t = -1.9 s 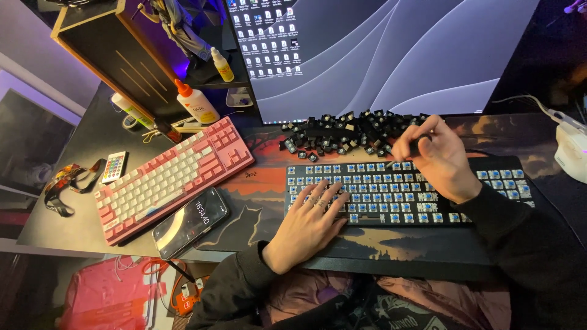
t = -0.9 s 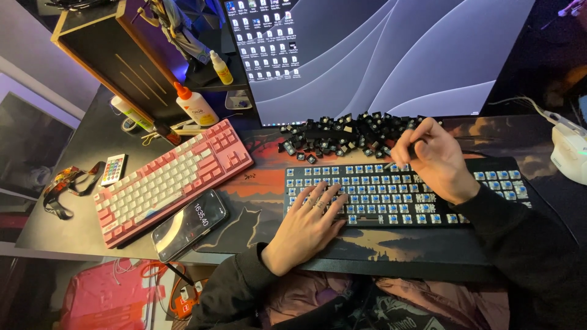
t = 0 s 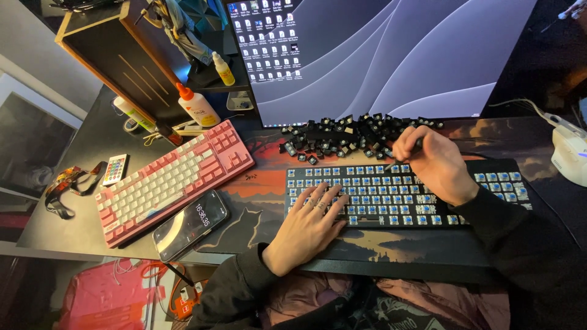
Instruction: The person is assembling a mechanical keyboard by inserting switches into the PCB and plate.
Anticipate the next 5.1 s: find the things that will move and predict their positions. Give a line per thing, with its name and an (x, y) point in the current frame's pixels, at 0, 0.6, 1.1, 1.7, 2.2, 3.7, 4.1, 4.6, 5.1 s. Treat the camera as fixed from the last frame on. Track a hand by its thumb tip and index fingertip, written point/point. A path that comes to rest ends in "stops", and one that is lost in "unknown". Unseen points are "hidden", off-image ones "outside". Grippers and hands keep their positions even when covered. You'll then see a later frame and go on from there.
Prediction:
right hand: (429, 136)/(408, 152) (426, 139)/(410, 151) (439, 130)/(414, 147) (431, 136)/(410, 146) (428, 137)/(412, 148) (421, 142)/(412, 148) (439, 130)/(413, 144) (428, 135)/(415, 145) (419, 144)/(410, 147)

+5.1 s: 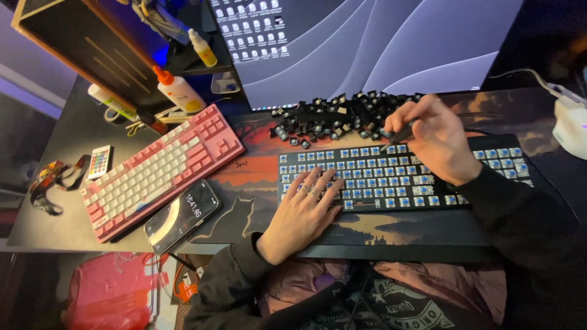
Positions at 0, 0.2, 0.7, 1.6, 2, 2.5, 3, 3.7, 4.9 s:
small black-handled screwdriver: (403, 134) (410, 126) (414, 130) (403, 130) (413, 125) (401, 128) (399, 128) (406, 125) (398, 135)
left hand: (340, 206)/(343, 183) (341, 209)/(343, 182) (285, 179)/(288, 166) (247, 166)/(245, 161) (246, 163)/(241, 161) (272, 165)/(270, 168) (277, 176)/(273, 179) stops
right hand: (418, 122)/(408, 126) (426, 120)/(415, 117) (435, 109)/(414, 125) (419, 124)/(402, 112) (426, 116)/(410, 112) (419, 116)/(414, 121) (417, 115)/(408, 122) (427, 109)/(415, 113) (401, 137)/(400, 134)

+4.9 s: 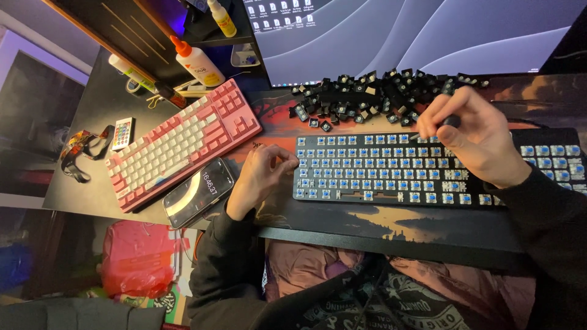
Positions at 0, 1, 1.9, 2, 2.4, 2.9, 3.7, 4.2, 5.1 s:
small black-handled screwdriver: (439, 127) (450, 124) (449, 115) (451, 112) (441, 114) (317, 129) (295, 132) (285, 146) (281, 142)
left hand: (297, 162)/(294, 165) (297, 162)/(295, 164) (299, 165)/(294, 161) (299, 165)/(293, 158) (300, 165)/(293, 162) (298, 166)/(292, 167) (293, 174)/(292, 165) (289, 160)/(284, 153) (294, 160)/(287, 150)
right hand: (442, 131)/(441, 126) (476, 117)/(451, 115) (465, 103)/(461, 99) (484, 93)/(456, 94) (458, 93)/(444, 98) (328, 104)/(332, 126) (283, 120)/(291, 136) (274, 131)/(274, 157) (269, 154)/(264, 138)

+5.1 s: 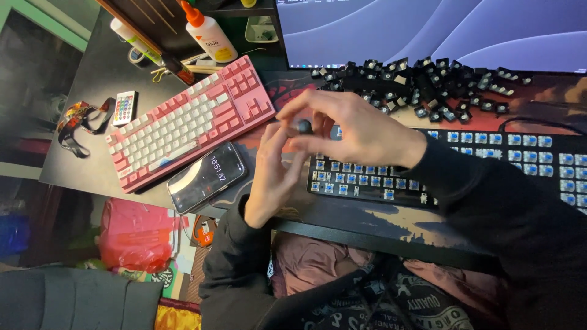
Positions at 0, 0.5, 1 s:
left hand: (310, 149)/(304, 138) (313, 150)/(307, 138) (321, 156)/(306, 124)
right hand: (290, 143)/(285, 124) (297, 133)/(288, 128) (298, 152)/(300, 132)

